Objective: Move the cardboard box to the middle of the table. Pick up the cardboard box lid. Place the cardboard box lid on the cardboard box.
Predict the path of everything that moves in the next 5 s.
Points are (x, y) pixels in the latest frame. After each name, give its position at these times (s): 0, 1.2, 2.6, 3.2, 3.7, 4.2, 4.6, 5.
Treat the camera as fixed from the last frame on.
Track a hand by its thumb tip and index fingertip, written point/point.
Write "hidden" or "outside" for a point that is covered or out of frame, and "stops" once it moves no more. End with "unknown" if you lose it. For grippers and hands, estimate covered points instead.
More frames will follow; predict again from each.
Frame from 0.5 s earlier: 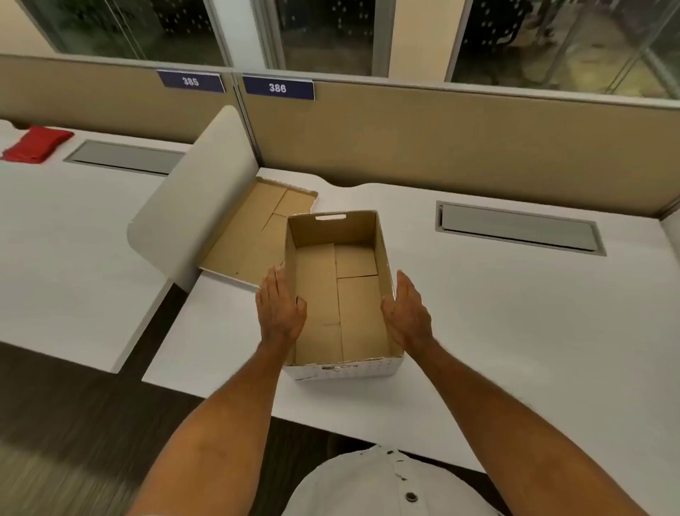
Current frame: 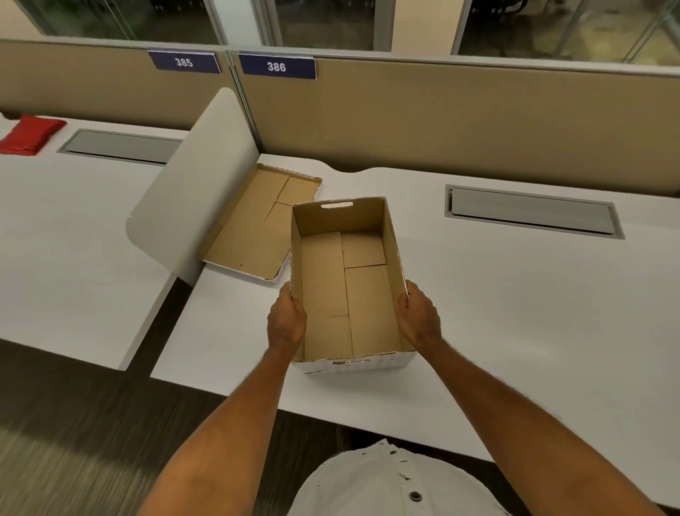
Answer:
open cardboard box with white patterned sides: (348, 285) (452, 277) (462, 277) stops
cardboard box lid with pink heart pattern: (260, 221) (260, 221) (260, 221) (259, 217) (258, 214) (255, 191) (330, 143) (438, 159)
left hand: (294, 299)/(289, 287) (403, 272)/(399, 257) (256, 280)/(258, 279) (237, 263)/(233, 268) (242, 264)/(230, 263) (252, 220)/(234, 216) (334, 198)/(313, 171) (422, 236)/(434, 198)
right hand: (406, 294)/(409, 284) (522, 297)/(524, 289) (317, 262)/(318, 246) (273, 262)/(279, 249) (278, 257)/(280, 248) (276, 206)/(277, 202) (357, 133)/(333, 149) (522, 150)/(474, 162)

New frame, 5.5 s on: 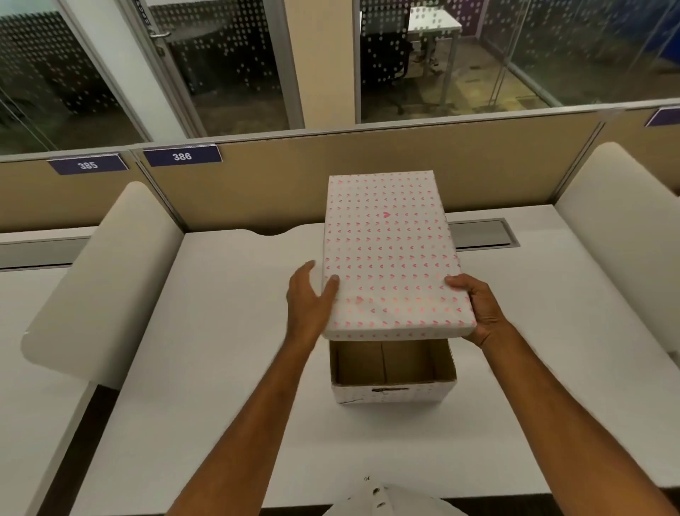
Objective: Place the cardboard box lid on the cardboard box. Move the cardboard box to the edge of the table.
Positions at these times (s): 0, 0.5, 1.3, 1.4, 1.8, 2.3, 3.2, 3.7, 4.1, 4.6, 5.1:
open cardboard box with white patterned sides: (391, 370) (391, 370) (391, 370) (391, 370) (394, 371) (387, 355) (386, 358) (524, 302) (625, 243) (634, 209) (628, 212)
cardboard box lid with pink heart pattern: (393, 255) (394, 288) (385, 301) (385, 301) (385, 303) (384, 306) (389, 305) (474, 266) (538, 233) (558, 216) (557, 219)
left hand: (340, 276)/(318, 263) (348, 309)/(346, 310) (342, 324)/(339, 325) (342, 326)/(341, 328) (338, 300)/(340, 306) (336, 289)/(341, 297) (348, 306)/(350, 304) (435, 263)/(431, 262) (499, 232)/(492, 234) (519, 218)/(513, 220) (519, 222)/(510, 224)
right hand: (442, 285)/(431, 278) (441, 311)/(447, 311) (435, 317)/(436, 322) (437, 317)/(437, 322) (432, 298)/(437, 291) (429, 294)/(427, 293) (442, 310)/(442, 311) (532, 270)/(527, 273) (595, 235)/(586, 237) (607, 220)/(598, 224) (603, 223)/(598, 227)

